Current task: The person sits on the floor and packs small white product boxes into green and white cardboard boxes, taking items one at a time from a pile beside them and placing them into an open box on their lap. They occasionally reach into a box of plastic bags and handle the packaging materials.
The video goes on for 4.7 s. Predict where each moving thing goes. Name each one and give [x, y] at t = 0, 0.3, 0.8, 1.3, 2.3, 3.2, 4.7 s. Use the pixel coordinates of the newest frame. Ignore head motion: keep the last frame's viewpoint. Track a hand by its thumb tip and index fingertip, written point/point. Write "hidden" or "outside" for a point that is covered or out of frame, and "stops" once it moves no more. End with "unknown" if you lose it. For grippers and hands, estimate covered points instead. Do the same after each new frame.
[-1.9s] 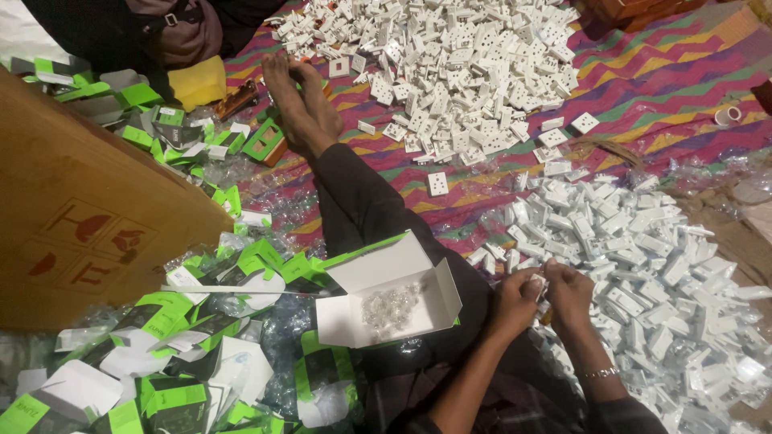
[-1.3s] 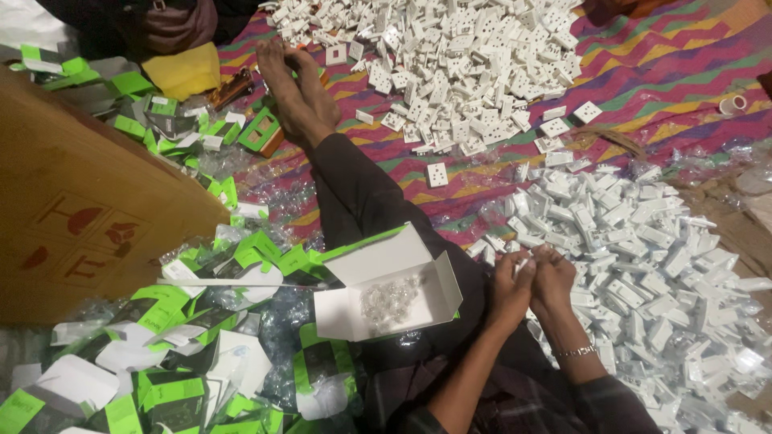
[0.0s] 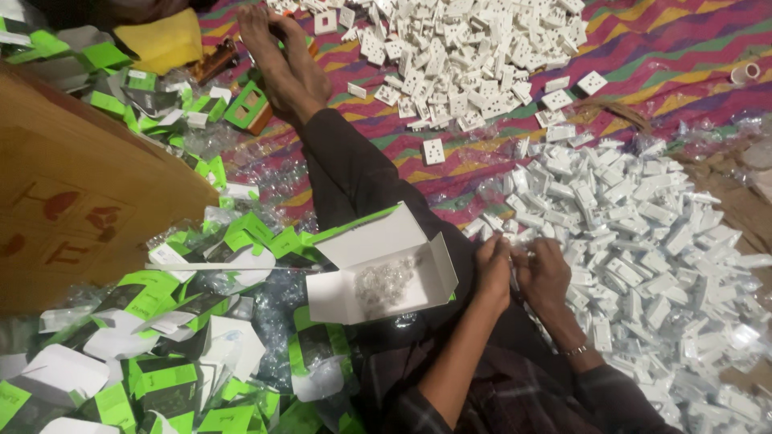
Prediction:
small white switch module: [507, 246] [504, 244] [514, 239] [503, 254] [519, 258] [496, 245] hidden
left hand: [506, 236]/[513, 233] [498, 237]/[497, 228] [520, 247]/[506, 235] [505, 241]/[492, 228] [515, 243]/[522, 239] [487, 239]/[495, 229] [410, 329]/[404, 319]
right hand: [517, 249]/[527, 249] [508, 251]/[516, 250] [527, 253]/[529, 250] [531, 280]/[530, 278] [529, 269]/[527, 262] [539, 269]/[553, 263] [560, 256]/[571, 249]

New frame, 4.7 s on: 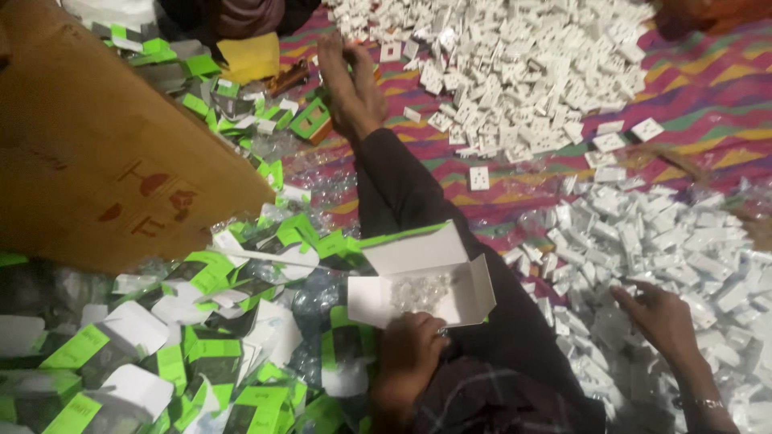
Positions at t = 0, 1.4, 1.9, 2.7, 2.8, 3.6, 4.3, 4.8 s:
small white switch module: hidden [535, 270] [539, 276] [547, 261] [552, 262] [550, 265] stops
left hand: [447, 339]/[442, 327] [523, 256]/[543, 257] [524, 258]/[546, 269] [546, 259]/[545, 267] [543, 258]/[545, 267] [543, 261]/[545, 266] [536, 261]/[543, 272] [564, 268]/[547, 269]
right hand: [614, 291]/[627, 287] [573, 302]/[579, 277] [555, 309]/[551, 275] [572, 278]/[566, 256] [591, 259]/[594, 242] [553, 285]/[547, 290] [551, 285]/[549, 291] [560, 279]/[556, 284]

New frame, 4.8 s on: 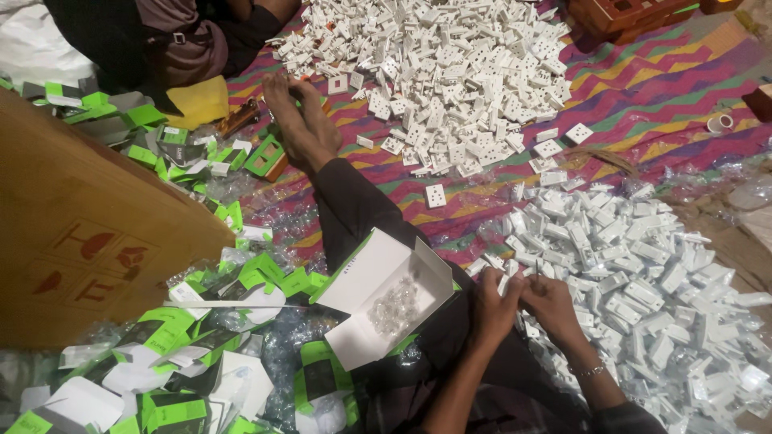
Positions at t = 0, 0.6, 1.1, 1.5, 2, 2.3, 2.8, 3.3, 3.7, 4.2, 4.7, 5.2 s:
small white switch module: [505, 280] [510, 272] [503, 278] [512, 281] [519, 280] [524, 283] [511, 274] [505, 287] [508, 275] [504, 277] [483, 274] [485, 280]
left hand: [519, 276]/[505, 279] [507, 274]/[506, 279] [508, 272]/[510, 276] [520, 278]/[519, 279] [526, 280]/[526, 279] [528, 290]/[532, 290] [516, 279]/[515, 275] [491, 270]/[510, 267] [515, 284]/[514, 268] [497, 272]/[499, 261] [484, 271]/[489, 268] [488, 275]/[489, 265]
right hand: [519, 286]/[516, 292] [521, 283]/[514, 293] [517, 281]/[515, 271] [524, 281]/[524, 269] [528, 280]/[527, 276] [535, 271]/[529, 277] [533, 266]/[527, 268] [528, 278]/[522, 275] [518, 278]/[514, 276] [519, 272]/[516, 272] [529, 284]/[528, 276] [538, 283]/[535, 290]

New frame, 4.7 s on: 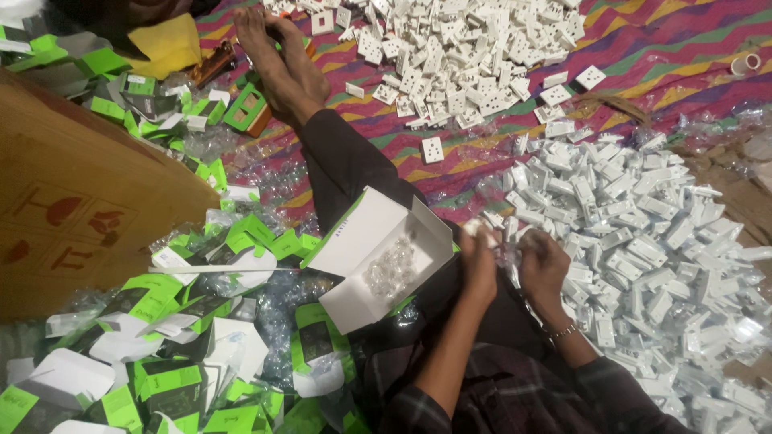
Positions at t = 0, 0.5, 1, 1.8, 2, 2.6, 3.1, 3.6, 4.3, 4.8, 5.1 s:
small white switch module: [481, 230] [484, 237] [507, 249] [500, 240] [497, 241] [501, 244] [507, 249] [505, 249] [506, 245] [513, 248] [525, 263]
left hand: [483, 228]/[488, 224] [486, 232]/[488, 221] [528, 254]/[526, 244] [519, 241]/[516, 235] [516, 241]/[512, 234] [518, 247]/[515, 238] [521, 253]/[521, 242] [520, 251]/[516, 242] [518, 259]/[514, 236] [525, 255]/[516, 219] [537, 280]/[536, 230]
right hand: [529, 239]/[528, 232] [539, 239]/[535, 246] [540, 226]/[541, 230] [530, 243]/[530, 237] [525, 246]/[522, 236] [535, 242]/[526, 247] [538, 250]/[532, 259] [530, 254]/[526, 257] [541, 283]/[549, 272] [523, 261]/[523, 241] [538, 263]/[541, 262]

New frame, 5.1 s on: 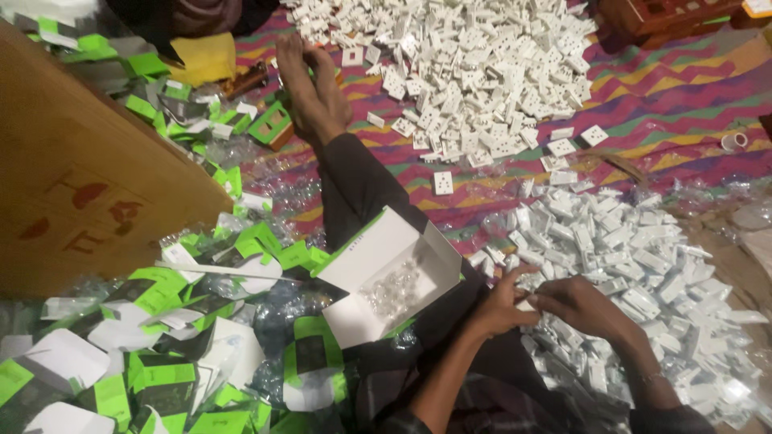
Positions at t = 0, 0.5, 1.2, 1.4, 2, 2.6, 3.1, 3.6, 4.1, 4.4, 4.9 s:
small white switch module: hidden hidden hidden hidden [511, 270] [505, 283] [514, 291] [515, 295] [509, 295] [511, 295] [505, 293]
left hand: [537, 321]/[539, 271] [533, 309]/[538, 275] [484, 348]/[493, 293] [567, 305]/[559, 282] [522, 282]/[521, 273] [495, 275]/[508, 271] [498, 278]/[513, 276] [500, 279]/[521, 284] [491, 278]/[506, 276] stops
right hand: [539, 303]/[542, 303] [540, 264]/[549, 231] [548, 297]/[550, 264] [555, 310]/[554, 269] [525, 303]/[526, 279] [531, 323]/[526, 298] [530, 315]/[528, 295] [541, 319]/[530, 302] [549, 343]/[544, 332] [522, 301]/[525, 282] [514, 295]/[521, 292]

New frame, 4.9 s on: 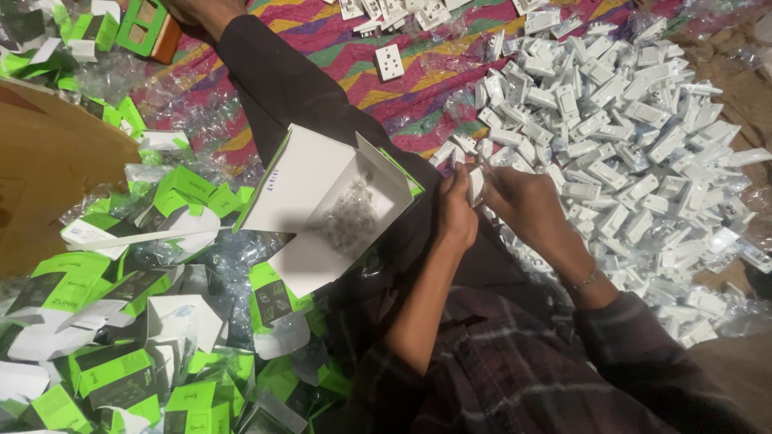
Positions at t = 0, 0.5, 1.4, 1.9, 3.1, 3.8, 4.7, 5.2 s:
small white switch module: [475, 183] [487, 162] [484, 177] [490, 163] [480, 169] [469, 156] [483, 148] [484, 144]
left hand: [457, 166]/[477, 163] [493, 165]/[491, 158] [468, 164]/[480, 157] [485, 169]/[492, 155] [462, 158]/[471, 156] [478, 146]/[484, 141] [477, 137]/[488, 132] [494, 146]/[496, 133]
right hand: [484, 186]/[492, 181] [492, 178]/[498, 165] [496, 157]/[502, 160] [516, 139]/[519, 143] [486, 188]/[492, 157] [492, 232]/[499, 191] [518, 210]/[525, 200] [497, 132]/[492, 128]

